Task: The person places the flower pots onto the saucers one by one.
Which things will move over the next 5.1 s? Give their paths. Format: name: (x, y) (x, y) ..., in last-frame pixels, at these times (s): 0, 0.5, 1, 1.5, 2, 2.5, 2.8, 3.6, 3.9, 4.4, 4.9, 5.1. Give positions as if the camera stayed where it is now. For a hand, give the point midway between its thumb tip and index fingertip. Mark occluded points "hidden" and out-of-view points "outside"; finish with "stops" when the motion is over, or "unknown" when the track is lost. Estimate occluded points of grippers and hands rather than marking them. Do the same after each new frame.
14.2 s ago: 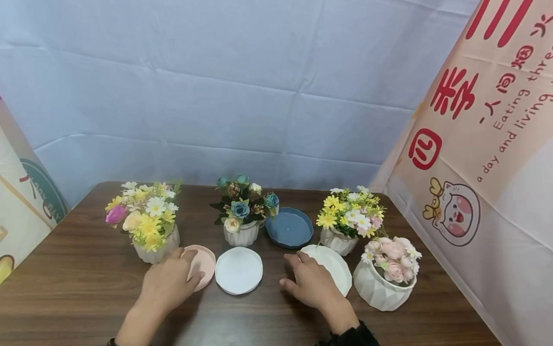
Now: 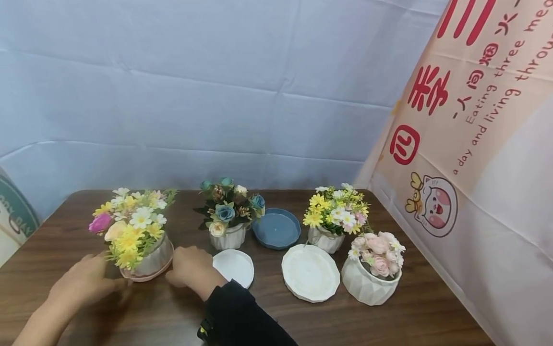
right hand: (181, 273) (183, 269) (196, 268) (211, 269) (222, 265) (233, 261) (240, 258) (249, 239) (249, 232) (239, 231) (234, 226) (233, 225)

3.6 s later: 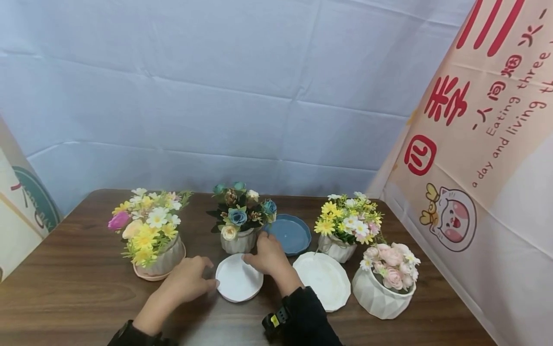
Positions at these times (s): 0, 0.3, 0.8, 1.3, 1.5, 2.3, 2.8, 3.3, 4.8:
small white saucer: (239, 278) (239, 278) (239, 278) (239, 278) (239, 278) (239, 278) (239, 278) (239, 278) (211, 276)
left hand: (222, 276) (220, 275) (221, 276) (221, 278) (222, 279) (222, 279) (222, 279) (222, 278) (194, 274)
right hand: (259, 243) (259, 236) (250, 234) (244, 230) (244, 228) (242, 229) (242, 228) (244, 230) (245, 235)

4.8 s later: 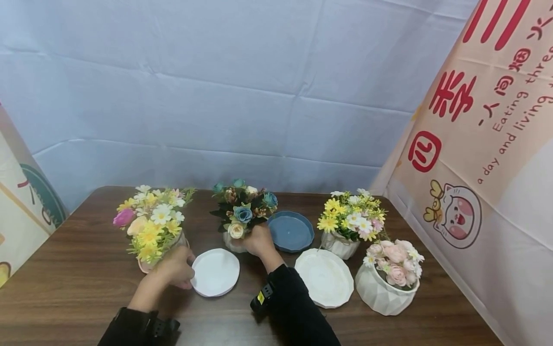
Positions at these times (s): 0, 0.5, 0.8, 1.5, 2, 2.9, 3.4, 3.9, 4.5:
white pot of blue roses: (243, 218) (243, 218) (243, 218) (245, 216) (242, 217) (223, 233) (216, 240) (212, 249) (211, 250)
left hand: (198, 270) (196, 272) (195, 271) (195, 271) (196, 270) (195, 270) (194, 269) (189, 279) (191, 280)
right hand: (248, 232) (247, 231) (248, 233) (249, 227) (246, 226) (226, 245) (218, 252) (216, 259) (214, 261)

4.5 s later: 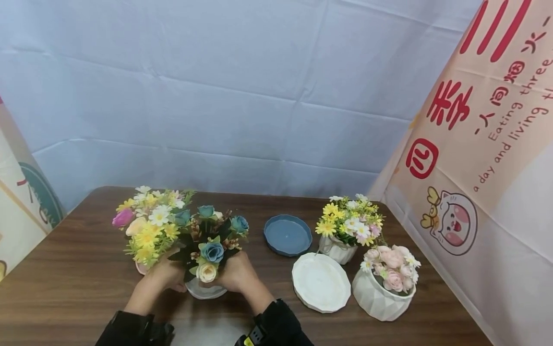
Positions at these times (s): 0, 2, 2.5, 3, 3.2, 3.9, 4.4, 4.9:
small white saucer: (208, 276) (215, 265) (219, 257) (220, 252) stops
white pot of blue roses: (209, 252) (218, 239) (221, 231) (223, 227) stops
right hand: (212, 263) (221, 252) (225, 243) (230, 239) (228, 236) (231, 238) (230, 234) (229, 234)

